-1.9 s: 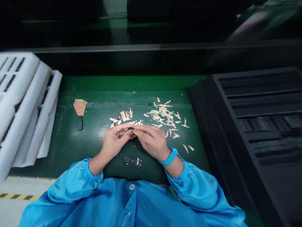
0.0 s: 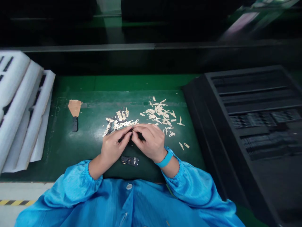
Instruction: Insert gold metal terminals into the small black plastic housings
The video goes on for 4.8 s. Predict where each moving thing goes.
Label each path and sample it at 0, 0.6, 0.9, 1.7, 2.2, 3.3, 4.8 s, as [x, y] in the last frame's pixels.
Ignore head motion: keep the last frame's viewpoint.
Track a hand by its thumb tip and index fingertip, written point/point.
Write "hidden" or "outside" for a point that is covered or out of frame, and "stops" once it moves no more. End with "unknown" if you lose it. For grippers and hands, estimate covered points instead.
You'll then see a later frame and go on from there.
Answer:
small black plastic housing: [132, 133] [133, 133] [134, 131] [134, 132] [134, 132] [134, 130] [131, 127]
left hand: [129, 133]/[134, 127] [130, 134]/[136, 127] [129, 130]/[130, 123] [129, 132]/[133, 127] [131, 132]/[135, 127] [129, 127]/[127, 126] [130, 129]/[127, 120]
right hand: [135, 130]/[133, 132] [137, 129]/[134, 131] [135, 129]/[132, 129] [137, 129]/[134, 131] [138, 130]/[135, 132] [133, 131]/[132, 126] [134, 129]/[134, 130]

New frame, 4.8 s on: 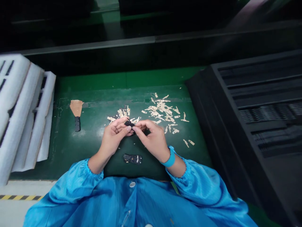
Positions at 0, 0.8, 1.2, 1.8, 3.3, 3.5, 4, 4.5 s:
left hand: [132, 127]/[128, 119] [132, 132]/[130, 139] [132, 133]/[132, 138] [133, 135]/[135, 128] [133, 132]/[134, 132] [132, 131]/[131, 136] [134, 133]/[138, 128] [134, 132]/[137, 129]

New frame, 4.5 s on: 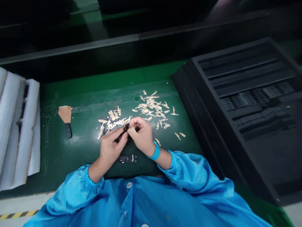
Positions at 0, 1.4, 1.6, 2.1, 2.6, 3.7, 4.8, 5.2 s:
left hand: [126, 133]/[129, 129] [121, 127]/[118, 124] [119, 127]/[117, 118] [118, 124]/[117, 125] [119, 125]/[117, 118] [124, 128]/[122, 126] [124, 129]/[123, 127] [122, 127]/[120, 124]
right hand: [129, 128]/[130, 128] [125, 130]/[123, 131] [125, 130]/[123, 132] [124, 129]/[123, 128] [124, 128]/[126, 125] [125, 124]/[127, 128] [126, 125]/[126, 128] [126, 122]/[125, 125]

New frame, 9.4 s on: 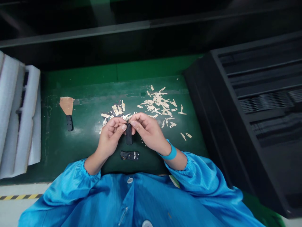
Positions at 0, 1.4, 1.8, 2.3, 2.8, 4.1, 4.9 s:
small black plastic housing: [128, 134] [128, 133] [123, 126] [121, 123] [126, 127] [127, 124] [126, 125]
left hand: [126, 126]/[125, 124] [127, 126]/[128, 119] [120, 121]/[116, 116] [125, 124]/[128, 126] [127, 130]/[131, 125] [127, 128]/[130, 122] [128, 127]/[130, 123]
right hand: [131, 120]/[131, 124] [137, 115]/[138, 118] [123, 135]/[132, 138] [125, 130]/[126, 129] [131, 126]/[129, 128] [130, 119]/[132, 115] [131, 121]/[133, 122]

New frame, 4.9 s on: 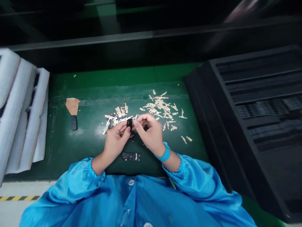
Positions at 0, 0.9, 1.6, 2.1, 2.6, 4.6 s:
small black plastic housing: [129, 125] [129, 130] [132, 127] [133, 128] [129, 129] [191, 192]
left hand: [131, 128]/[133, 124] [131, 132]/[134, 123] [133, 130]/[136, 126] [132, 131]/[137, 128] [128, 124]/[125, 120] outside/[193, 170]
right hand: [134, 122]/[136, 124] [136, 129]/[136, 130] [131, 125]/[131, 122] [131, 126]/[134, 124] [128, 131]/[127, 123] [213, 188]/[195, 165]

